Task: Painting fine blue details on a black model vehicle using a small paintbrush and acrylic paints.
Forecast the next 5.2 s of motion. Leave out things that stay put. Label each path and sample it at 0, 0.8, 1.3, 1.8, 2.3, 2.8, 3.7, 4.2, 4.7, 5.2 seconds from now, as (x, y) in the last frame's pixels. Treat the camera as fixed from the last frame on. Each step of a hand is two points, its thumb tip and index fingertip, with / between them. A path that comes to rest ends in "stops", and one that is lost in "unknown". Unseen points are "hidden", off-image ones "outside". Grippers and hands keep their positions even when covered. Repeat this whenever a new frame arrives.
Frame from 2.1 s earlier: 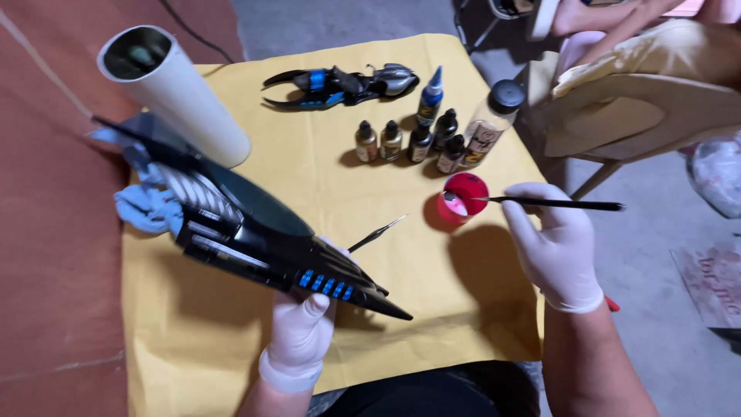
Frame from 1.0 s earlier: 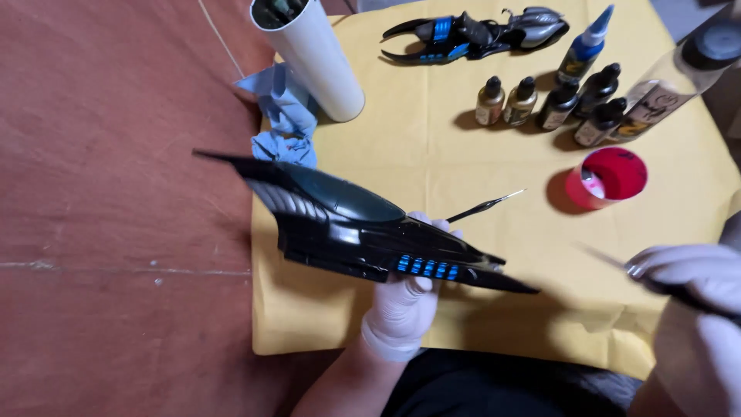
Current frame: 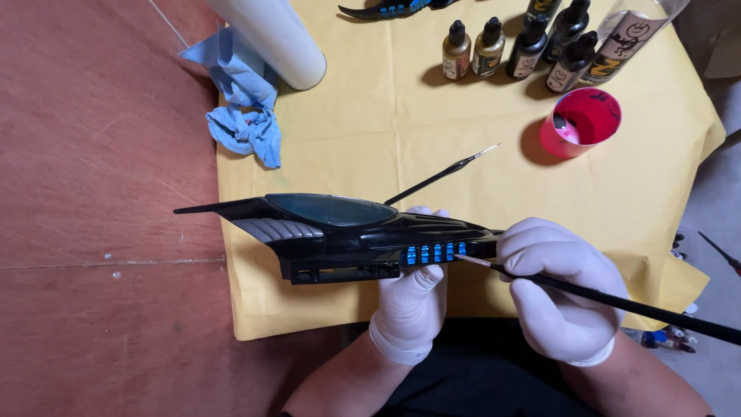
long black paintbrush: (602, 299) (580, 299) (572, 299) (570, 299) (571, 298) (569, 299) (575, 297) (596, 301) (586, 301) (584, 301)
right hand: (516, 279)/(516, 269) (488, 273)/(490, 265) (485, 275)/(485, 265) (482, 275)/(483, 265) (481, 272)/(483, 264) (483, 273)/(482, 265) (486, 271)/(485, 264) (503, 271)/(502, 268) (497, 271)/(496, 268) (496, 272)/(493, 267)

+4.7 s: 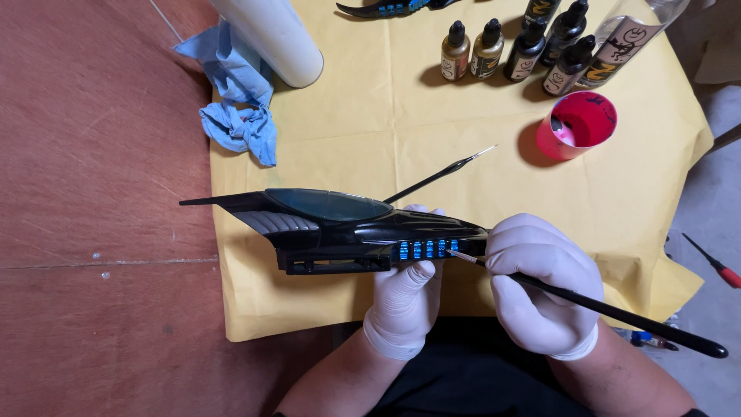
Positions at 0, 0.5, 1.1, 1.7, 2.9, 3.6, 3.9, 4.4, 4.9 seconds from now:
black finned model vehicle with canopy: (344, 235) (344, 235) (344, 234) (344, 233) (347, 163) (366, 171) (372, 174) (368, 174) (366, 176)
long black paintbrush: (587, 301) (586, 301) (586, 301) (608, 291) (639, 119) (643, 234) (633, 227) (634, 240) (629, 244)
left hand: (429, 264)/(410, 213) (430, 262)/(411, 212) (429, 262)/(410, 211) (429, 260)/(413, 210) (438, 193)/(418, 147) (446, 204)/(428, 160) (460, 197)/(446, 154) (453, 205)/(434, 158) (450, 207)/(433, 158)
right hand: (498, 271)/(498, 269) (497, 272)/(494, 267) (496, 272)/(495, 267) (521, 273)/(518, 265) (604, 120)/(603, 116) (576, 231)/(580, 216) (563, 222)/(565, 211) (541, 215)/(541, 207) (536, 215)/(535, 208)

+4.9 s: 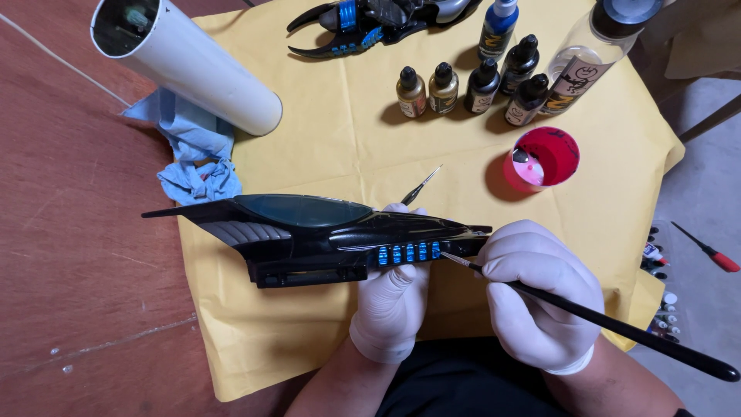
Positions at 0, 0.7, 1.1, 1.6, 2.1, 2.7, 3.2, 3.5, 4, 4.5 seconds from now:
black finned model vehicle with canopy: (322, 240) (322, 240) (323, 240) (322, 239) (323, 240) (328, 264) (316, 318) (318, 377) outside (393, 416)
long black paintbrush: (588, 314) (584, 313) (589, 314) (586, 313) (590, 312) (622, 330) (556, 341) (608, 354) outside (610, 410)
left hand: (410, 266)/(391, 210) (410, 265)/(388, 212) (411, 265)/(396, 210) (410, 266)/(393, 211) (411, 267)/(394, 210) (421, 284)/(399, 221) (432, 344)/(386, 261) (445, 383)/(410, 295) (384, 370)/(509, 395) (358, 366)/(449, 330)
right hand: (493, 280)/(492, 272) (491, 280)/(490, 272) (495, 279)/(493, 271) (493, 279)/(492, 271) (495, 278)/(494, 271) (573, 322)/(569, 296) (494, 314)/(511, 306) (541, 343)/(545, 332) outside outside/(495, 388)

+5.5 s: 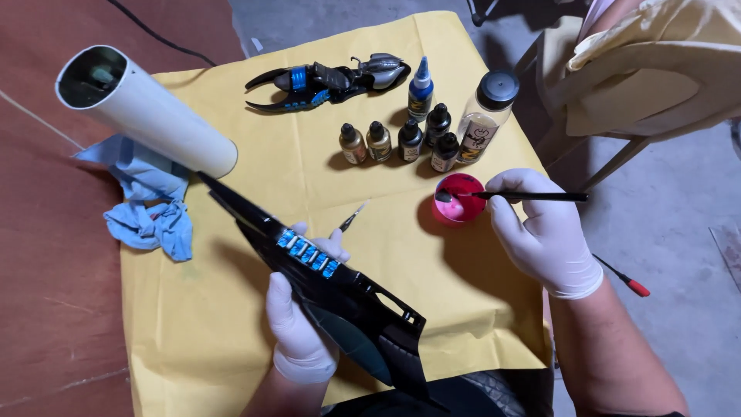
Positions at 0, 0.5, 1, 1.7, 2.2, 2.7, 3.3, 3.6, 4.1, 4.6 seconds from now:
black finned model vehicle with canopy: (336, 299) (345, 294) (352, 297) (359, 307) (369, 314) (365, 318) (358, 312) stops
long black paintbrush: (521, 196) (502, 201) (499, 201) (511, 314) (457, 333) (434, 341) (414, 350) (409, 349) stops
left hand: (279, 276)/(305, 231) (293, 274)/(318, 230) (302, 283)/(322, 224) (305, 277)/(321, 230) (320, 286)/(335, 241) (318, 293)/(342, 251) (321, 304)/(333, 252) stops
right hand: (496, 197)/(491, 188) (481, 197)/(478, 197) (477, 196)/(477, 196) (498, 316)/(512, 300) (417, 325)/(426, 302) (403, 333)/(410, 313) (379, 334)/(378, 312) (372, 329)/(372, 308) (366, 329)/(365, 306) (365, 331)/(363, 307)

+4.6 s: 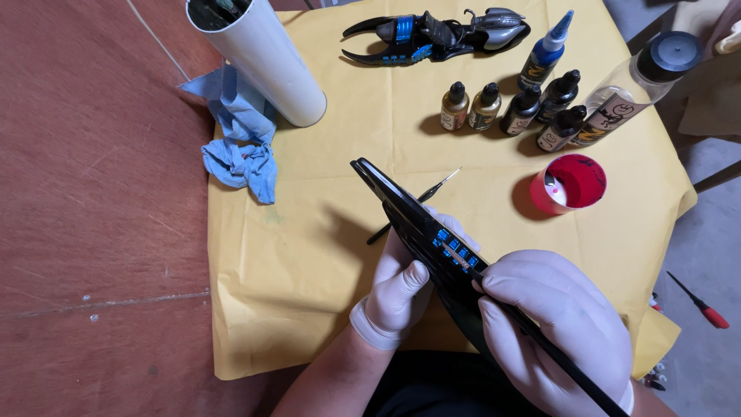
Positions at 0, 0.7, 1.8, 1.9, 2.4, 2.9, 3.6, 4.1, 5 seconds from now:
long black paintbrush: (535, 331) (534, 332) (538, 332) (539, 332) (556, 342) (545, 341) stops
right hand: (483, 303)/(490, 279) (482, 303)/(490, 278) (487, 303)/(495, 281) (489, 302)/(496, 281) (512, 320)/(523, 295) (497, 309)/(506, 293) (490, 307)/(500, 292) (489, 308)/(499, 293) (499, 308)/(508, 294)

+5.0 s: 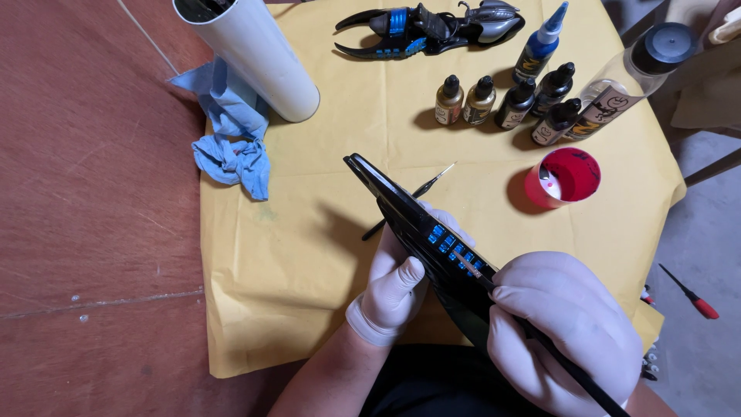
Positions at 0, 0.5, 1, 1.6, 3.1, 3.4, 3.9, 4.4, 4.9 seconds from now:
long black paintbrush: (541, 337) (536, 337) (547, 339) (562, 346) (549, 342) (553, 344) (582, 348) (622, 352) (700, 321)
right hand: (494, 304)/(502, 290) (484, 304)/(492, 288) (499, 307)/(507, 291) (508, 304)/(515, 296) (496, 304)/(506, 294) (499, 305)/(507, 295) (527, 321)/(537, 303) (590, 342)/(621, 338) (647, 287)/(658, 276)

